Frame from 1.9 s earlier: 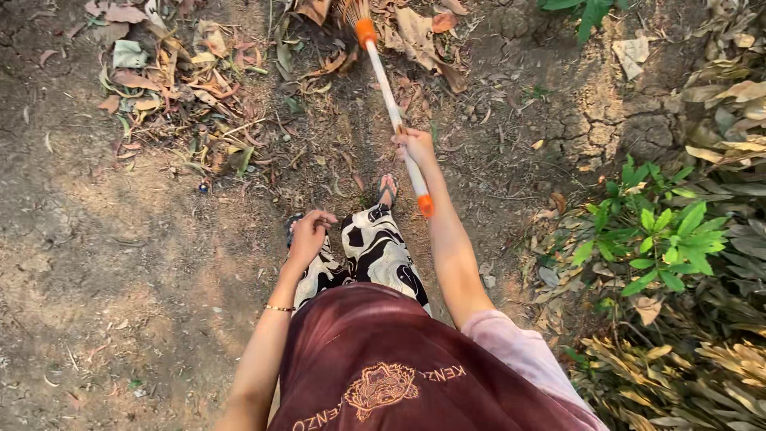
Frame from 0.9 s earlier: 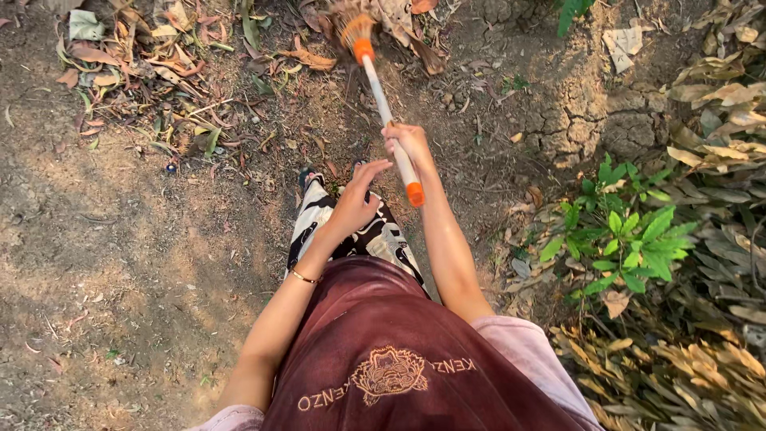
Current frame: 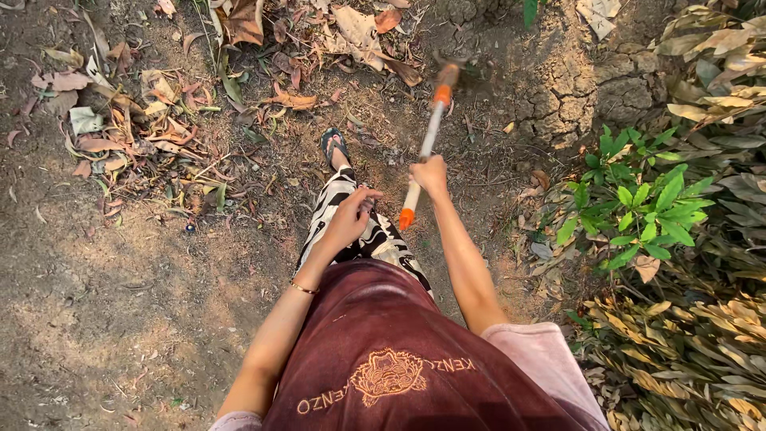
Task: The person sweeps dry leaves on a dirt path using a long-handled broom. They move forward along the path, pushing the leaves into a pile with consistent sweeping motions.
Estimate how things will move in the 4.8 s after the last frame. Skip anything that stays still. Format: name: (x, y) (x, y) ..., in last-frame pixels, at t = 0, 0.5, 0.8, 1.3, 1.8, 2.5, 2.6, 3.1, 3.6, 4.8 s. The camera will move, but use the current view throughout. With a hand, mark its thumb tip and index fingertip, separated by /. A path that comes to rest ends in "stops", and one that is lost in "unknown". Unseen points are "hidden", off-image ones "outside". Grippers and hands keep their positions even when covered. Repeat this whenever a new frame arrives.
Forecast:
white and orange broom: (432, 132) (418, 102) (405, 128) outside (424, 13) (444, 113) (451, 152) (385, 62) (444, 130) (367, 167)
left hand: (365, 212)/(379, 195) (341, 155)/(356, 137) (331, 153)/(346, 135) (330, 127)/(339, 105) (411, 113)/(413, 88) (437, 189)/(431, 173) (445, 199)/(439, 184) (474, 215)/(466, 205) (485, 224)/(476, 218) (435, 235)/(422, 235)
right hand: (413, 166)/(416, 167) (427, 173)/(427, 163) (398, 150)/(399, 154) (399, 53)/(395, 44) (444, 41)/(447, 48) (500, 90)/(491, 91) (493, 124)/(481, 126) (421, 46)/(419, 33) (479, 111)/(472, 106) (386, 140)/(384, 131)

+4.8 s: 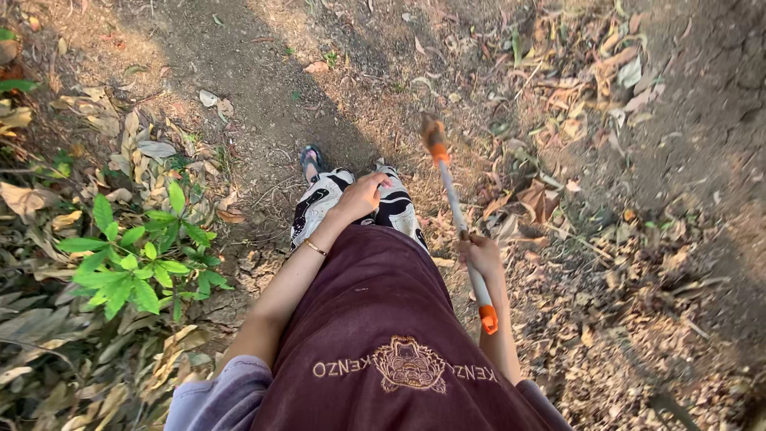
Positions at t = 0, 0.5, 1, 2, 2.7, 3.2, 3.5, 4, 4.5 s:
white and orange broom: (457, 213) (322, 120) (175, 31) outside outside outside outside outside outside
left hand: (377, 191)/(388, 185) (312, 134)/(320, 122) (198, 89)/(201, 72) outside outside outside outside outside outside
right hand: (459, 245)/(458, 245) (350, 159)/(352, 160) (225, 66)/(228, 66) outside outside outside outside outside outside

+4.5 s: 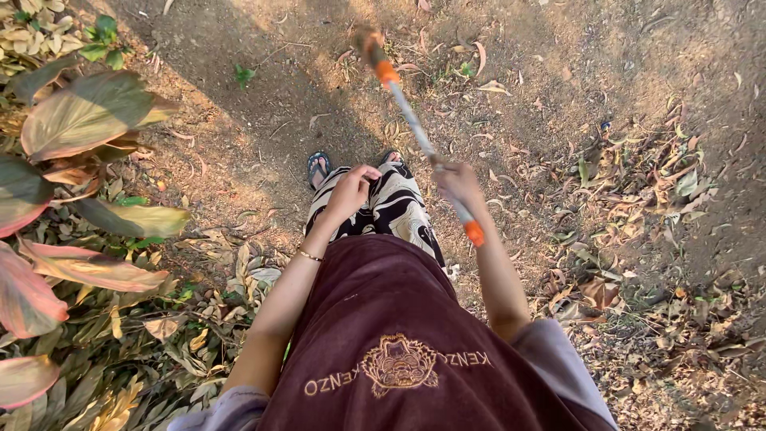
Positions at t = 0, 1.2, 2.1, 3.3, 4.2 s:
white and orange broom: (419, 134) (425, 186) (391, 230) (396, 284) (436, 275)
left hand: (364, 181)/(376, 174) (396, 190)/(411, 186) (356, 227)/(371, 225) (373, 271)/(386, 266) (406, 288)/(418, 284)
right hand: (436, 175)/(436, 171) (439, 229)/(441, 222) (400, 271)/(401, 262) (404, 306)/(403, 306) (444, 305)/(445, 298)

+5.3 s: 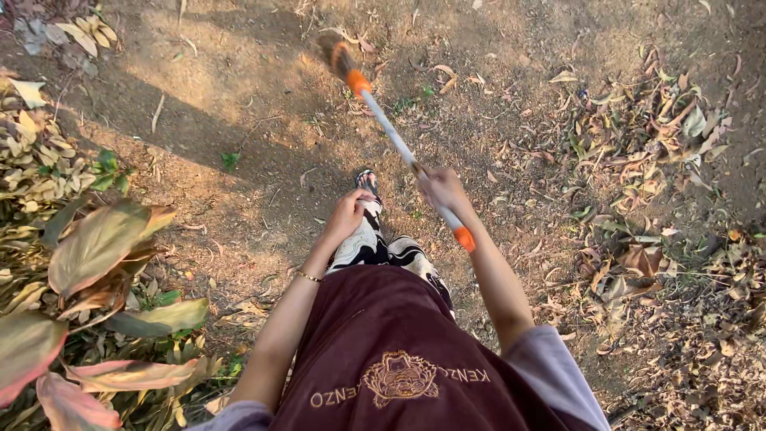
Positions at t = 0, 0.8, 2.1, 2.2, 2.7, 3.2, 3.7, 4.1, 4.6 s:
white and orange broom: (395, 139) (501, 175) (418, 163) (408, 155) (493, 134) (478, 120) (605, 143) (455, 28) (601, 85)
left hand: (359, 204)/(370, 198) (362, 181)/(373, 176) (386, 171)/(399, 164) (384, 169)/(397, 162) (388, 163)/(403, 155) (410, 133)/(424, 125) (435, 115)/(448, 112) (448, 61)/(462, 60) outside
right hand: (418, 183)/(418, 185) (494, 209)/(495, 205) (443, 197)/(441, 194) (433, 186)/(432, 185) (498, 180)/(498, 175) (492, 159)/(490, 156) (589, 173)/(585, 175) (469, 77)/(466, 68) (571, 105)/(577, 113)

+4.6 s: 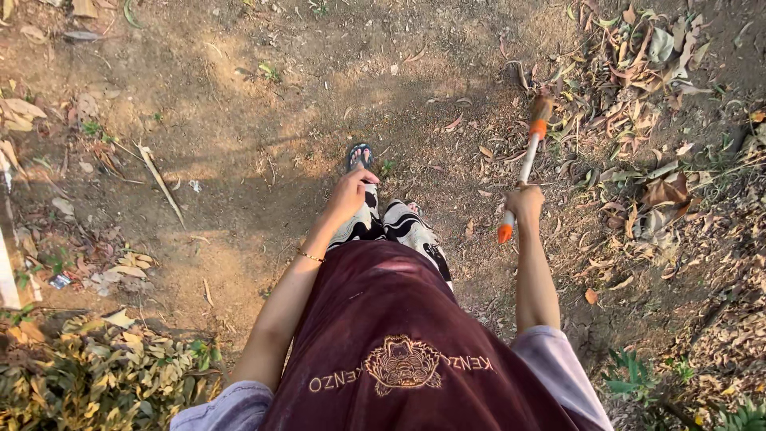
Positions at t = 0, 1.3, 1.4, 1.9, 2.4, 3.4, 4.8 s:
white and orange broom: (528, 160) (402, 175) (382, 175) (539, 187) (478, 239) (528, 210) (588, 172)
pile of dry leaves: (622, 72) (622, 72) (622, 72) (622, 72) (622, 72) (622, 72) (689, 102)
left hand: (360, 184)/(373, 179) (375, 171)/(388, 170) (374, 171)/(386, 171) (383, 177)/(395, 178) (440, 201)/(453, 201) (480, 214)/(493, 212) (590, 120)/(592, 133)
right hand: (510, 191)/(520, 190) (418, 224)/(418, 220) (397, 214)/(399, 209) (515, 220)/(518, 219) (491, 272)/(489, 265) (536, 239)/(532, 243) (551, 191)/(545, 190)

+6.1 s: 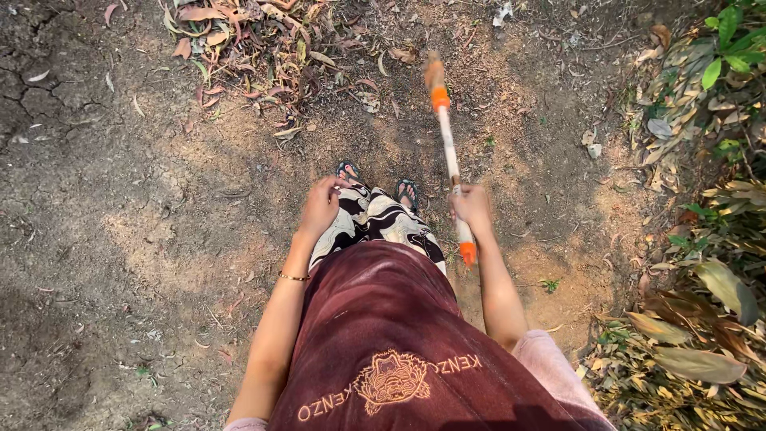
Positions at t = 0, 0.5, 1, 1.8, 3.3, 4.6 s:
white and orange broom: (451, 153) (387, 119) (405, 176) (484, 127) (579, 47) (481, 43)
left hand: (334, 195)/(345, 186) (325, 198)/(336, 190) (319, 196)/(331, 187) (368, 157)/(382, 149) (470, 62)/(484, 53) (429, 34)/(444, 24)
right hand: (448, 194)/(447, 197) (405, 167)/(402, 163) (398, 199)/(399, 203) (486, 171)/(484, 170) (561, 86)/(560, 89) (478, 77)/(479, 82)

